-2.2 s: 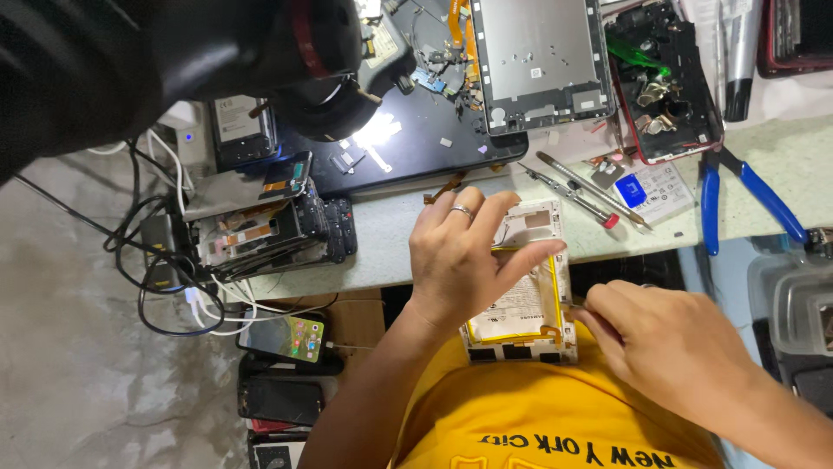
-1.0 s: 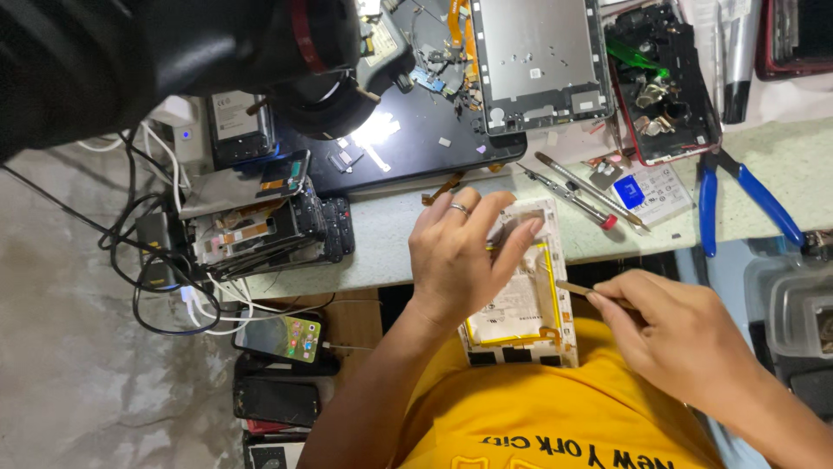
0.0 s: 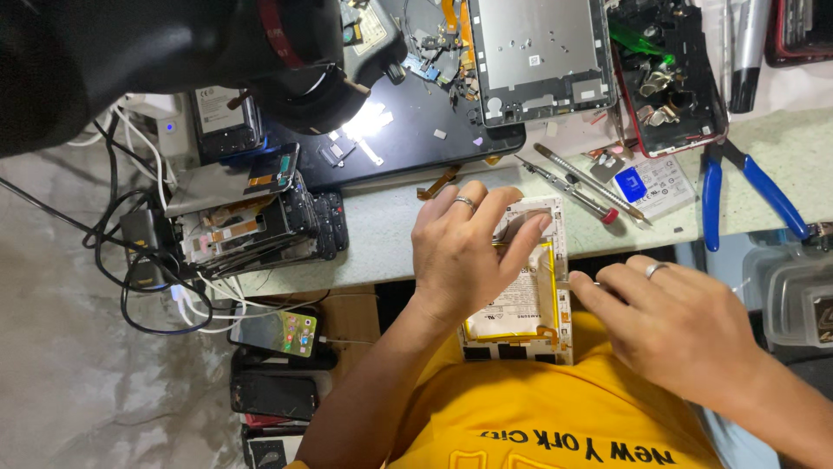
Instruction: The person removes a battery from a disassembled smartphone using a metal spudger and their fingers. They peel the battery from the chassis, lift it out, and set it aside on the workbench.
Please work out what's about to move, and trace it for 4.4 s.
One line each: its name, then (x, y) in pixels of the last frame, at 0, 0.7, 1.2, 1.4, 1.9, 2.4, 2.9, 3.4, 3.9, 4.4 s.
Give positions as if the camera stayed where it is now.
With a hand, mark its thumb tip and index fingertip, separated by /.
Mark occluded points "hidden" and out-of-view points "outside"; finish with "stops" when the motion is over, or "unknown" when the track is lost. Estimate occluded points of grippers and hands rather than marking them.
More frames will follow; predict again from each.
flat metal spudger: (603, 290) (611, 291) (605, 314) (603, 313) (613, 300) (608, 291) (612, 281) (607, 280) (624, 276) (613, 303)
left hand: (543, 220)/(517, 201) (533, 216)/(511, 199) (538, 210)/(515, 196) (538, 209)/(514, 195) (529, 207)/(510, 191) (545, 208)/(527, 195) (537, 205)/(522, 192) stops
right hand: (618, 318)/(579, 277) (614, 305)/(612, 285) (597, 323)/(589, 302) (596, 314)/(588, 301) (615, 312)/(607, 293) (595, 298)/(589, 282) (598, 284)/(589, 269) (599, 287)/(592, 270) (598, 283)/(589, 270) (602, 320)/(589, 297)

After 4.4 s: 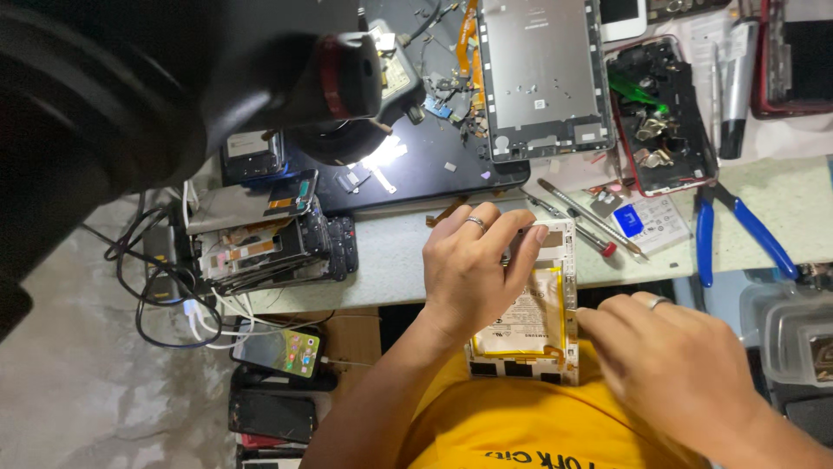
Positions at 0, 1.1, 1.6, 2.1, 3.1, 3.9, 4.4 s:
white device chassis: (523, 301) (527, 297) (526, 295) (514, 294) (477, 290) (487, 265) (497, 263)
flat yellow-edged battery: (519, 311) (511, 317) (514, 312) (513, 323) (642, 249) (506, 266) (482, 262)
flat metal spudger: (608, 328) (614, 319) (602, 338) (581, 303) (741, 238) (610, 231) (598, 195)
left hand: (540, 230)/(528, 223) (534, 225)/(516, 223) (535, 220)/(518, 218) (512, 217)/(506, 213) (392, 262)/(391, 235) (427, 290)/(402, 256) (461, 253)/(465, 232)
right hand: (597, 345)/(585, 323) (594, 320)/(591, 308) (567, 340)/(568, 304) (544, 327)/(552, 296) (690, 254)/(704, 231) (551, 257)/(557, 248) (556, 247)/(557, 221)

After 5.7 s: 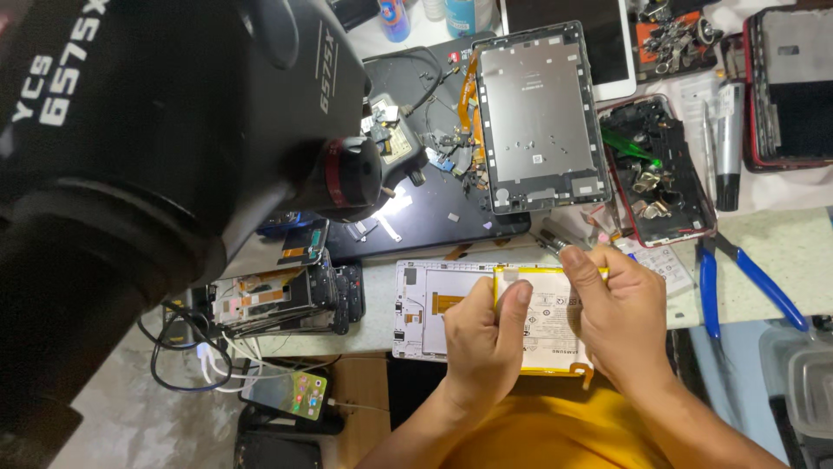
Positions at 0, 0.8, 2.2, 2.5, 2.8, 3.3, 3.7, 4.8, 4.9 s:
flat yellow-edged battery: (547, 320) (532, 309) (505, 298) (504, 304) (498, 303) (509, 298) (534, 351) (530, 317) (530, 318)
left hand: (523, 287)/(508, 316) (523, 284)/(501, 293) (485, 268)/(493, 280) (480, 270)/(493, 287) (444, 265)/(469, 306) (444, 253)/(455, 292) (518, 315)/(533, 290) (485, 296)/(506, 281) (487, 296)/(504, 288)
right hand: (575, 257)/(574, 293) (546, 252)/(555, 274) (522, 313)/(516, 300) (520, 326)/(521, 326) (527, 346)/(526, 330) (542, 327)/(545, 332) (587, 318)/(571, 297) (558, 293)/(540, 280) (552, 291)/(535, 286)

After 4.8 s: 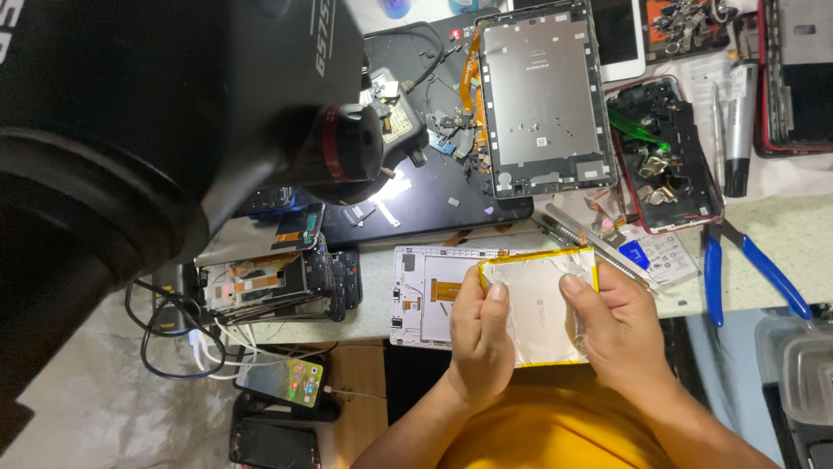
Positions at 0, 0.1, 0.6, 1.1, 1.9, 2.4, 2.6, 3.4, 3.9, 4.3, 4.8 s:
flat yellow-edged battery: (541, 307) (541, 309) (542, 315) (564, 314) (562, 293) (557, 287) (549, 284) (543, 258) (560, 283) (562, 310) (556, 315)
left hand: (496, 285)/(518, 270) (498, 285)/(515, 277) (500, 285)/(510, 293) (522, 300)/(522, 301) (527, 315)/(528, 278) (521, 316)/(522, 280) (516, 314)/(514, 277) (516, 293)/(519, 279) (521, 285)/(522, 270) (532, 286)/(532, 283) (527, 286)/(525, 292)
right hand: (570, 282)/(551, 269) (564, 280)/(545, 276) (574, 289)/(555, 284) (580, 277)/(571, 284) (614, 282)/(596, 243) (606, 265)/(591, 247) (613, 287)/(591, 249) (602, 273)/(590, 270) (581, 319)/(575, 284) (571, 309)/(574, 285) (542, 292)/(552, 282)

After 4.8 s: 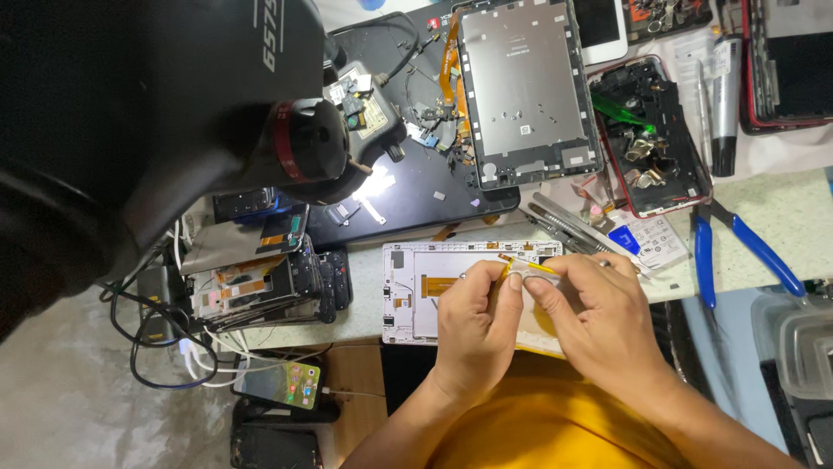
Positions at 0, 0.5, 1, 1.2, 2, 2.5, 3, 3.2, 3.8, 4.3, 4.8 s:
flat yellow-edged battery: (547, 307) (539, 310) (543, 308) (545, 306) (548, 304) (549, 303) (543, 298) (546, 271) (558, 283) (566, 287) (567, 290)
left hand: (517, 279)/(515, 286) (518, 279)/(513, 283) (517, 280)/(523, 279) (518, 284)/(525, 280) (529, 287)/(532, 275) (529, 286)/(534, 275) (508, 270)/(517, 253) (498, 268)/(509, 249) (516, 259)/(517, 250) (521, 258)/(531, 246) (523, 267)/(533, 245)
right hand: (532, 285)/(542, 274) (558, 286)/(542, 264) (544, 284)/(543, 268) (546, 280)/(549, 267) (552, 288)/(558, 265) (554, 284)/(553, 264) (569, 286)/(549, 259) (589, 264)/(573, 236) (570, 280)/(565, 264) (572, 282)/(568, 262) (575, 286)/(570, 264)

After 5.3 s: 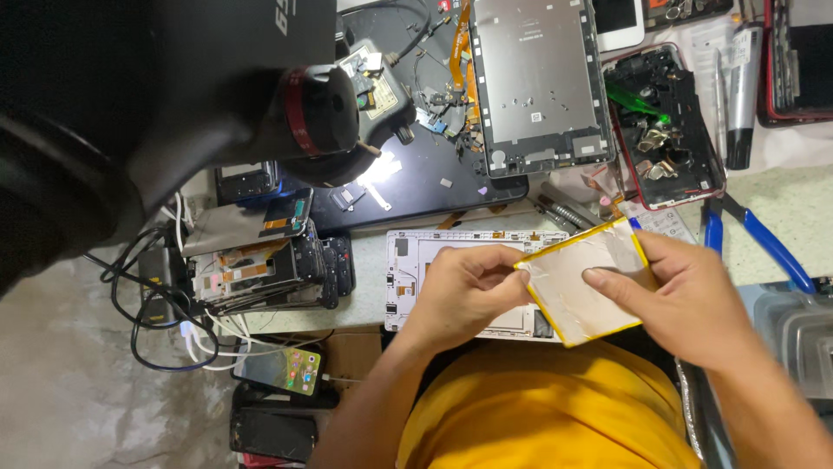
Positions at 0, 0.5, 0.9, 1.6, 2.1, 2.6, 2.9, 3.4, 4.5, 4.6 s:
flat yellow-edged battery: (590, 281) (597, 283) (592, 280) (596, 281) (571, 293) (555, 257) (542, 242) (544, 244) (532, 253) (542, 263)
left hand: (528, 275)/(539, 271) (541, 283)/(533, 283) (545, 285)/(540, 275) (534, 292)/(544, 286) (543, 271)/(546, 266) (498, 248)/(511, 229) (507, 262)/(517, 237) (512, 271)/(518, 249) (531, 279)/(513, 237) (527, 286)/(516, 242)
right hand: (597, 279)/(591, 257) (598, 280)/(593, 255) (597, 277)/(594, 256) (592, 278)/(596, 262) (569, 292)/(568, 276) (601, 267)/(595, 243) (594, 282)/(590, 269) (573, 280)/(578, 257) (578, 283)/(568, 260) (589, 279)/(580, 263)

